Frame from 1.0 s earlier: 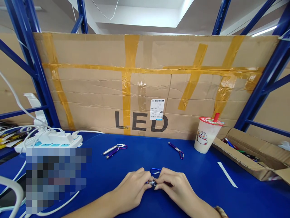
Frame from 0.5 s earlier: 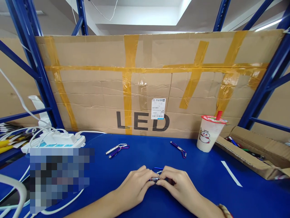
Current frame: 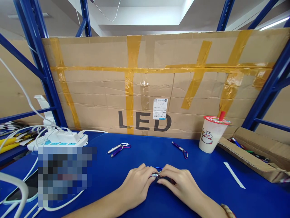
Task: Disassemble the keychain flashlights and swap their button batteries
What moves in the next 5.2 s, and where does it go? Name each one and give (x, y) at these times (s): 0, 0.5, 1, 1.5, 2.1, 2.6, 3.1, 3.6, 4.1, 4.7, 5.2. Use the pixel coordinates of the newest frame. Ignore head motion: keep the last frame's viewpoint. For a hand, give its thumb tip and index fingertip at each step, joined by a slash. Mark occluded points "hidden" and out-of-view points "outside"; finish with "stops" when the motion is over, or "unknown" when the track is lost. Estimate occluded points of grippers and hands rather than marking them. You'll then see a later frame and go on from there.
blue keychain flashlight: (154, 175) (154, 175) (155, 183) (155, 181) (154, 184) (155, 180) (155, 178) (149, 169) (149, 172) (152, 176) (153, 181)
blue carabiner clip: (159, 169) (159, 169) (159, 169) (159, 169) (159, 169) (159, 169) (159, 169) (159, 170) (158, 182) (157, 181) (157, 186)
left hand: (153, 175)/(158, 178) (153, 174)/(157, 177) (155, 184)/(157, 185) (155, 183)/(157, 184) (156, 183)/(153, 191) (156, 179)/(156, 183) (157, 179)/(158, 178) (152, 168)/(152, 173) (153, 175)/(150, 175) (150, 177)/(153, 181) (150, 182)/(152, 186)
right hand: (158, 179)/(157, 179) (160, 178)/(159, 175) (155, 186)/(160, 187) (157, 183)/(161, 184) (155, 184)/(163, 191) (155, 181)/(163, 184) (157, 179)/(161, 180) (162, 174)/(160, 170) (159, 184)/(158, 185) (157, 184)/(156, 182) (159, 189)/(155, 182)

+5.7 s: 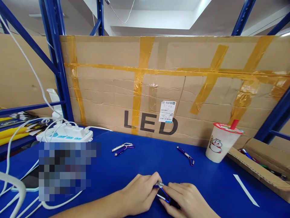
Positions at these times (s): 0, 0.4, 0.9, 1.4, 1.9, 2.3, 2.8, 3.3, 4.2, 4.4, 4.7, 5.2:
blue keychain flashlight: (159, 185) (159, 184) (158, 184) (158, 185) (157, 179) (155, 175) (156, 178) (158, 182) (158, 178) stops
blue carabiner clip: (164, 195) (163, 191) (163, 189) (164, 189) (165, 181) (163, 181) (164, 185) (163, 187) (166, 174) stops
left hand: (156, 186)/(159, 190) (157, 186)/(159, 190) (156, 186)/(158, 191) (157, 184)/(157, 192) (161, 182)/(158, 184) (161, 180)/(156, 181) (159, 178)/(156, 184) (158, 183)/(156, 189) (161, 180)/(162, 181) (161, 181)/(160, 184) (161, 180)/(160, 181) (159, 178)/(161, 175)
right hand: (162, 196)/(162, 194) (162, 194)/(162, 193) (165, 192)/(159, 184) (166, 191)/(164, 194) (166, 184)/(168, 193) (166, 187)/(158, 176) (165, 190)/(158, 176) (164, 189)/(163, 193) (170, 181)/(163, 175) (170, 179)/(163, 173) (169, 178)/(162, 174) (166, 182)/(160, 162)

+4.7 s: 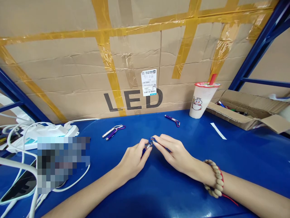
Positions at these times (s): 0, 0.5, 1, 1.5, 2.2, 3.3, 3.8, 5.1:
blue keychain flashlight: (147, 146) (148, 146) (145, 145) (155, 133) (162, 125) (161, 131) (160, 133) (156, 143)
purple keychain flashlight with carabiner: (112, 134) (112, 134) (112, 134) (112, 134) (120, 130) (126, 129) (118, 132) (119, 134)
left hand: (150, 147)/(150, 148) (149, 146)/(151, 143) (146, 145)/(146, 143) (130, 137)/(120, 128) (125, 136)/(130, 133) (124, 144)/(139, 138) (133, 137)/(135, 133) (140, 137)/(144, 130)
right hand: (156, 143)/(150, 143) (154, 148)/(147, 133) (152, 144)/(148, 142) (162, 135)/(160, 135) (171, 127)/(168, 126) (161, 133)/(160, 131) (158, 135)/(157, 132) (151, 145)/(149, 144)

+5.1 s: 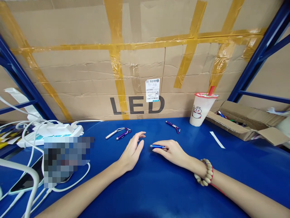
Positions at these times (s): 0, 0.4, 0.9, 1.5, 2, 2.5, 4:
left hand: (143, 140)/(146, 134) (138, 134)/(144, 134) stops

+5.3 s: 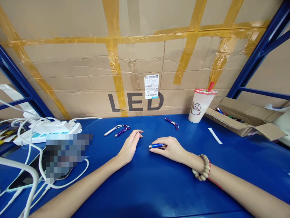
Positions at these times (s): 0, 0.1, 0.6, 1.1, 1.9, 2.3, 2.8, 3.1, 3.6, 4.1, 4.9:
blue keychain flashlight: (156, 146) (156, 147) (155, 143) (155, 144) (162, 125) (168, 122) (171, 122) stops
purple keychain flashlight with carabiner: (122, 132) (122, 132) (122, 132) (122, 132) (123, 130) (124, 130) (146, 146) (152, 144) (150, 142) (153, 144) (156, 143)
left hand: (138, 132)/(144, 133) (139, 132)/(144, 133) (139, 132)/(144, 133) (139, 132)/(144, 133) (135, 139)/(129, 130) (131, 138)/(134, 137) (145, 145)/(150, 146) (144, 142)/(147, 144) (147, 142)/(149, 140) (149, 145)/(149, 145) (144, 138)/(147, 139)
right hand: (150, 149)/(149, 147) (150, 150)/(149, 148) (151, 146)/(148, 143) (151, 146)/(148, 144) (168, 128)/(164, 129) (168, 129)/(165, 126) (152, 144)/(147, 137) (153, 145)/(148, 142) (155, 140)/(148, 139) (152, 144)/(151, 143) (152, 145)/(151, 142)

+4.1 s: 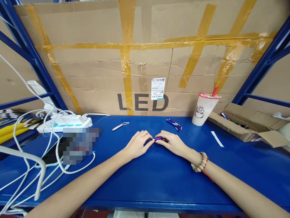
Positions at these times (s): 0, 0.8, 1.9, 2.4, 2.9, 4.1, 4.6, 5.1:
purple keychain flashlight with carabiner: (157, 139) (160, 138) (161, 137) (162, 137) (163, 138) (162, 138) (161, 138) (160, 137)
left hand: (153, 140)/(152, 141) (149, 134)/(151, 136) (142, 126)/(147, 131) (141, 126)/(146, 131) (142, 125)/(146, 130) (143, 127)/(148, 132) (145, 128)/(149, 133) (146, 129)/(150, 134)

